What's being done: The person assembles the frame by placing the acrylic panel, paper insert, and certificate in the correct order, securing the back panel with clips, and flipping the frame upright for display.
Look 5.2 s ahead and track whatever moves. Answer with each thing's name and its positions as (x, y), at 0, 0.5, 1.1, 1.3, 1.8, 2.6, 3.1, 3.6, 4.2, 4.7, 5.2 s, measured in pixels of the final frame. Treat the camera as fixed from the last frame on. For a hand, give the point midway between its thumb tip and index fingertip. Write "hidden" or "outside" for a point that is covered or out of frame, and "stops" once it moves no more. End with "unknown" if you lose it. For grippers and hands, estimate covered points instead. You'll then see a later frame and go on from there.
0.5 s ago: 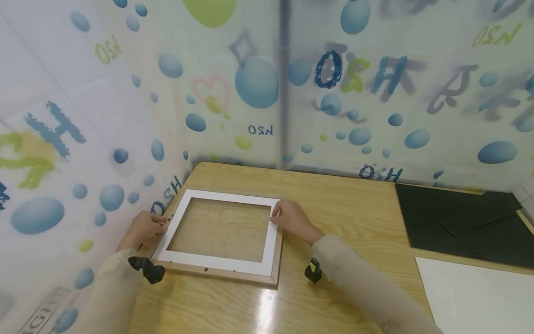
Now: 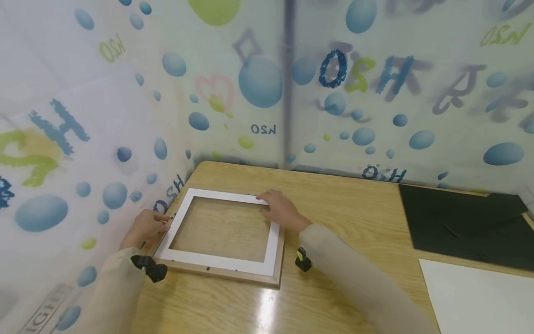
right hand: (255, 205) (239, 204) (225, 204) (219, 207) (217, 214) (217, 214) (215, 222) (228, 251) (241, 260) (263, 244) (309, 238)

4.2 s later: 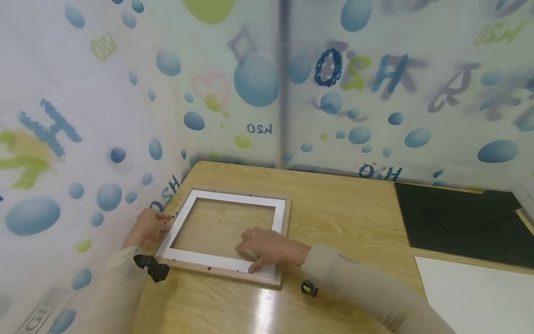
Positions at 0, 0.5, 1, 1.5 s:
right hand: (238, 260) (260, 245) (306, 238) (366, 237)

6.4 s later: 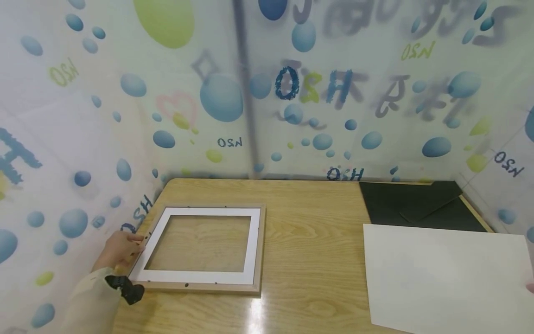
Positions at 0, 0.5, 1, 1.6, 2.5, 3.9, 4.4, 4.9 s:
white certificate sheet: hidden hidden hidden (371, 262) (310, 239) (222, 238) (221, 234) (211, 235)

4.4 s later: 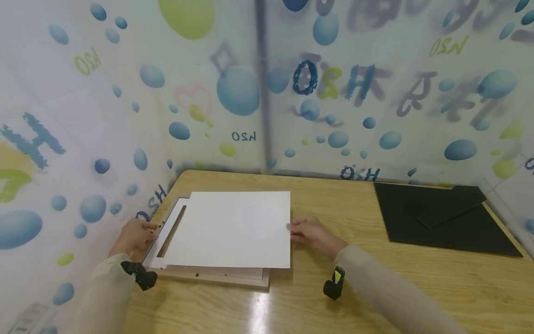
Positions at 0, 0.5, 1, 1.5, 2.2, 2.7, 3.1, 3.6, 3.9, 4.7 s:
white certificate sheet: (232, 228) (222, 229) (216, 233) (215, 233) (215, 233) stops
right hand: (283, 225) (273, 226) (266, 227) (264, 227) (262, 228) (260, 228) (260, 234) (263, 236) (270, 235) (321, 224)

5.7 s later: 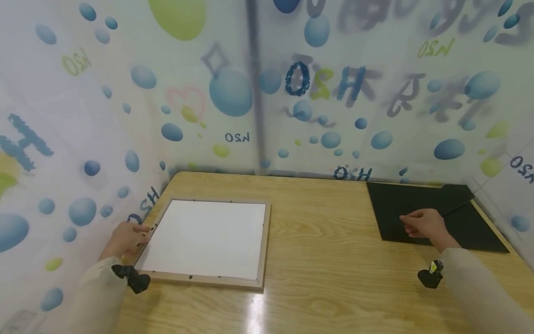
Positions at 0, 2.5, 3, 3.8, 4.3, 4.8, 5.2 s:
black back panel with stand: (431, 214) hidden hidden (384, 225) (384, 225) (381, 228) (380, 230)

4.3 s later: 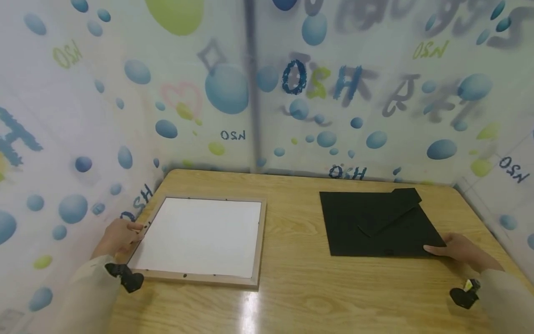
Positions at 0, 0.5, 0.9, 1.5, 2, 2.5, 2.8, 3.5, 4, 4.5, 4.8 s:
black back panel with stand: (378, 224) (376, 226) (374, 228) (368, 228) (355, 226) (339, 224) (325, 228) (317, 229) (291, 231) (263, 232) (247, 231)

